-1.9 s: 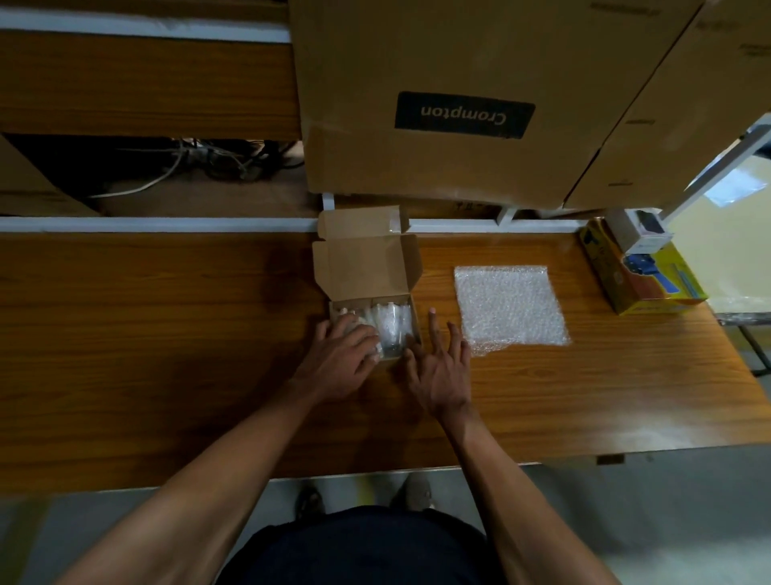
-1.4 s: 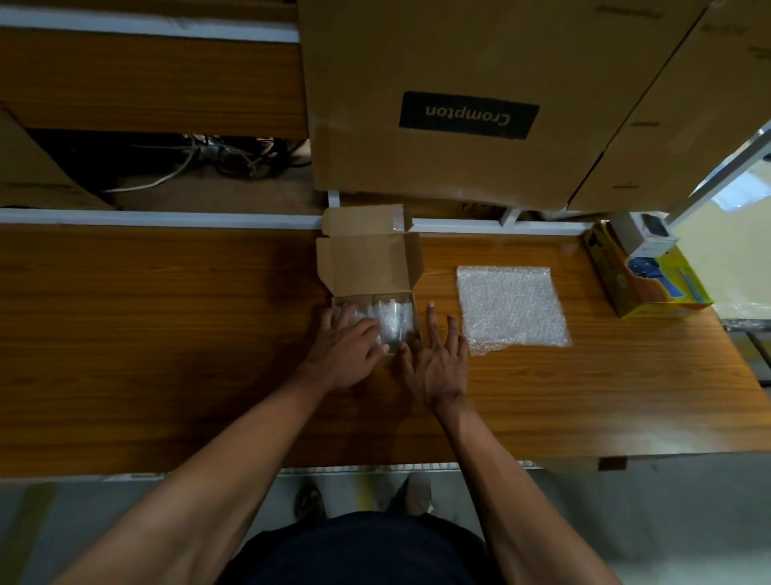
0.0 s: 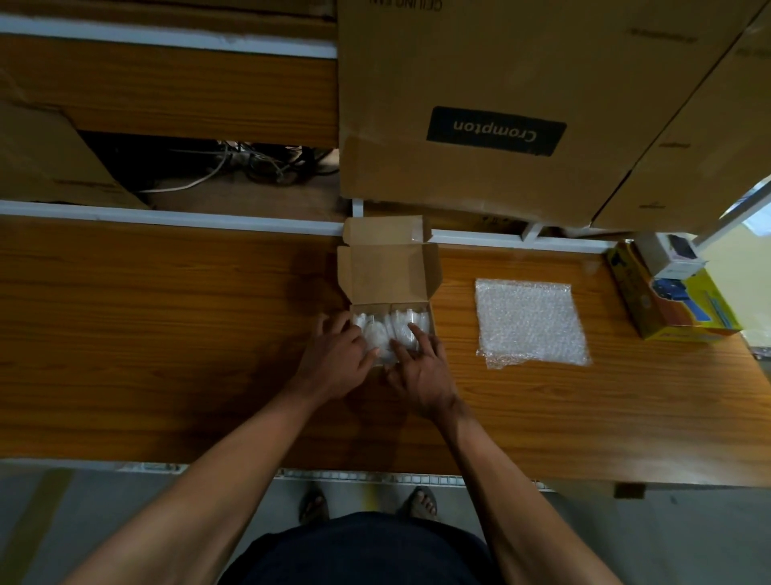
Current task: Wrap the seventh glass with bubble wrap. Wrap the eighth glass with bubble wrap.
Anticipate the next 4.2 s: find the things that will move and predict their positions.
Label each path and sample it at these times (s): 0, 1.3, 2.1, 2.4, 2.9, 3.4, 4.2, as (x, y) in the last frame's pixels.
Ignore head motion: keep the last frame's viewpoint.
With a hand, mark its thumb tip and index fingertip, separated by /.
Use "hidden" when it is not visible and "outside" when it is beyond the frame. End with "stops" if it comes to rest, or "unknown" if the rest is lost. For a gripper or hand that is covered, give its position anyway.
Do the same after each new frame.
bubble wrap sheet: (530, 322) (530, 322) (531, 323) (532, 323) (539, 318) (540, 297) (466, 287)
left hand: (374, 351)/(353, 354) (428, 334)/(424, 329) (510, 291)/(506, 269) (507, 288)/(510, 288) (527, 280)/(534, 277) (523, 251)/(523, 240) (435, 269)/(414, 240)
right hand: (388, 365)/(395, 339) (476, 343)/(481, 334) (528, 326)/(539, 309) (530, 324)/(541, 306) (531, 318)/(573, 303) (579, 286)/(577, 294) (523, 282)/(538, 268)

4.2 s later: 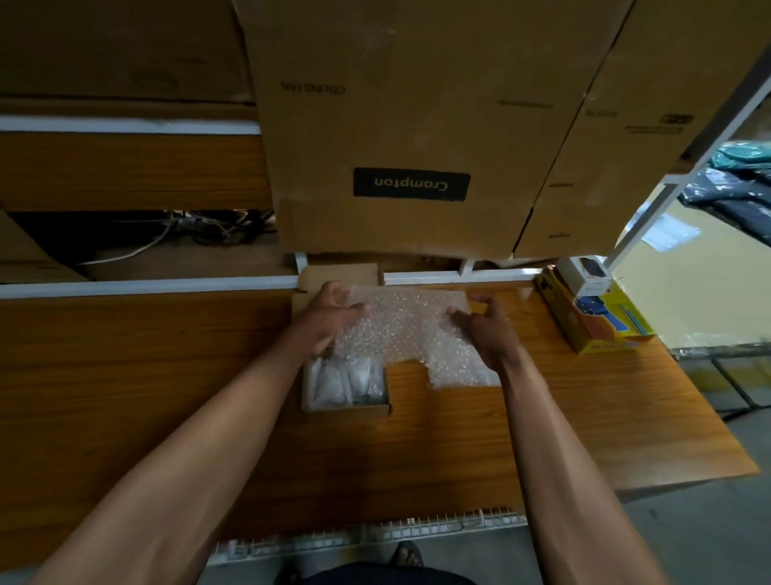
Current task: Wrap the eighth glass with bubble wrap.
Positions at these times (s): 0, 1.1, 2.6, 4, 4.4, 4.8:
bubble wrap sheet: (401, 323) (372, 316) (362, 320) (358, 318) (348, 333) (336, 341)
left hand: (369, 310)/(350, 285) (336, 306)/(338, 294) (310, 312)/(319, 305) (314, 308)/(318, 311) (315, 328)/(314, 311) (304, 331)/(303, 315)
right hand: (450, 313)/(464, 299) (421, 306)/(423, 304) (427, 315)/(417, 311) (405, 312)/(400, 323) (396, 346)/(383, 320) (377, 361)/(361, 354)

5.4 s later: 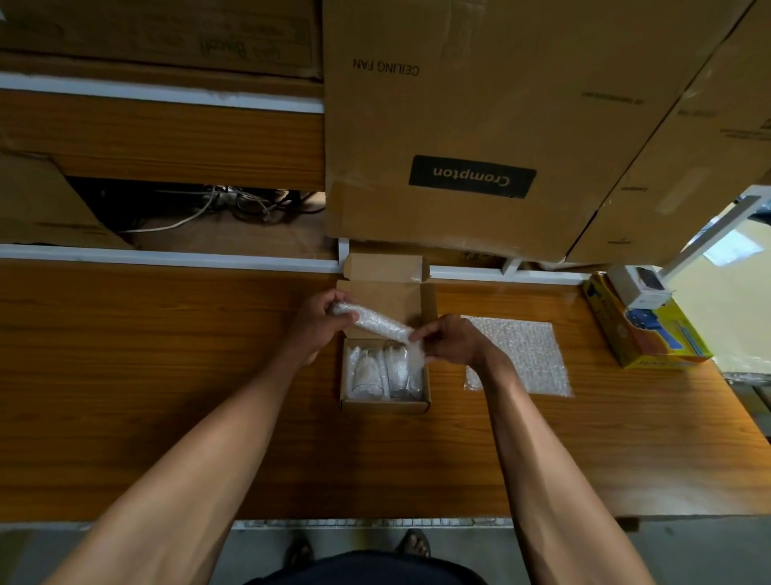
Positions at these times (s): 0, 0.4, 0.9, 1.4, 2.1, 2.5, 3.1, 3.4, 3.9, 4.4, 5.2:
bubble wrap sheet: (379, 324) (381, 325) (380, 330) (384, 338) (384, 343) (385, 343) (382, 348) stops
left hand: (356, 319)/(356, 304) (357, 323)/(357, 310) (358, 331)/(361, 318) (357, 347)/(368, 336) (358, 354)/(366, 344) (358, 351)/(366, 343) (353, 350)/(364, 344) (358, 353)/(364, 342) (364, 358)/(370, 340) (370, 357)/(380, 343) (364, 354)/(372, 345)
right hand: (428, 350)/(412, 341) (415, 347)/(417, 339) (404, 343)/(407, 319) (405, 344)/(403, 316) (403, 356)/(397, 327) (408, 351)/(402, 337) (409, 353)/(403, 340) (409, 358)/(400, 341) (406, 367)/(401, 339) (400, 363)/(400, 345) (404, 351)/(408, 333)

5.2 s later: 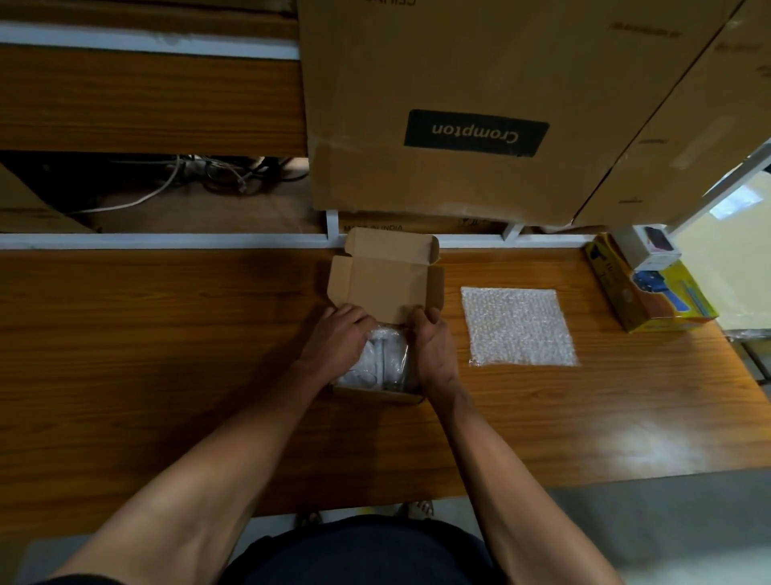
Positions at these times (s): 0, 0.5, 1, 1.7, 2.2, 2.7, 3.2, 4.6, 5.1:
left hand: (363, 337)/(371, 327) (364, 336)/(369, 328) (361, 337)/(371, 328) (355, 340)/(369, 326) (365, 348)/(364, 327) (354, 352)/(358, 331) (360, 344)/(360, 326) (362, 368)/(355, 330) (366, 358)/(355, 329)
right hand: (406, 332)/(410, 312) (412, 348)/(409, 329) (413, 333)/(408, 321) (396, 347)/(414, 341) (374, 356)/(377, 333) (364, 359)/(373, 331) (358, 364)/(373, 329) (357, 368)/(377, 334) (369, 368)/(401, 329)

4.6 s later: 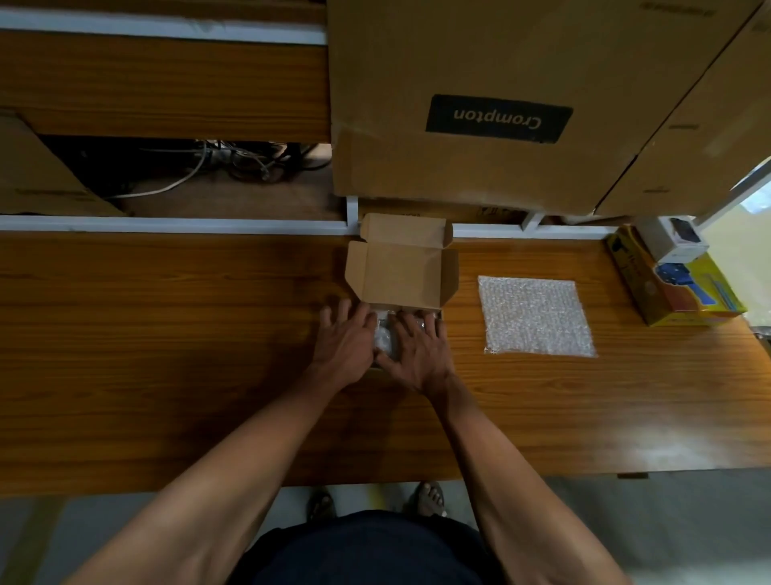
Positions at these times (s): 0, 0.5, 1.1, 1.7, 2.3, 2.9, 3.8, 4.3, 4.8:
left hand: (379, 350)/(372, 313) (382, 340)/(372, 312) (389, 336)/(385, 310) (389, 338)/(376, 314) (388, 339)/(378, 314) (392, 336)/(377, 313) (397, 336)/(377, 312) (400, 352)/(372, 320) (390, 369)/(370, 333)
right hand: (374, 349)/(394, 318) (386, 349)/(418, 313) (402, 351)/(433, 319) (406, 351)/(444, 316) (408, 349)/(435, 319) (405, 349)/(441, 314) (409, 353)/(438, 325) (406, 364)/(434, 328) (422, 373)/(435, 342)

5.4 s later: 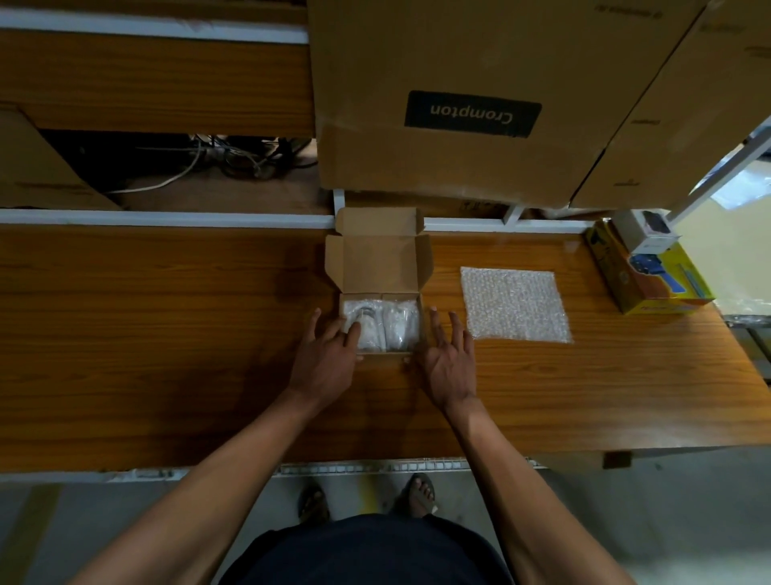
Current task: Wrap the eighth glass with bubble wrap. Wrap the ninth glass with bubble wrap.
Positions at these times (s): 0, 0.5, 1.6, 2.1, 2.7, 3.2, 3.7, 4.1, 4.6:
left hand: (359, 360)/(351, 327) (403, 362)/(383, 345) (381, 321)/(363, 304) (382, 321)/(355, 302) (387, 321)/(369, 312) (482, 331)/(483, 304) (499, 300)/(496, 273) (497, 281)/(497, 272) (510, 286)/(516, 269)
right hand: (407, 356)/(420, 356) (397, 369)/(418, 308) (401, 374)/(416, 291) (396, 373)/(416, 294) (393, 362)/(419, 299) (492, 335)/(502, 315) (519, 317)/(533, 301) (522, 313)/(533, 300) (523, 306)/(562, 290)

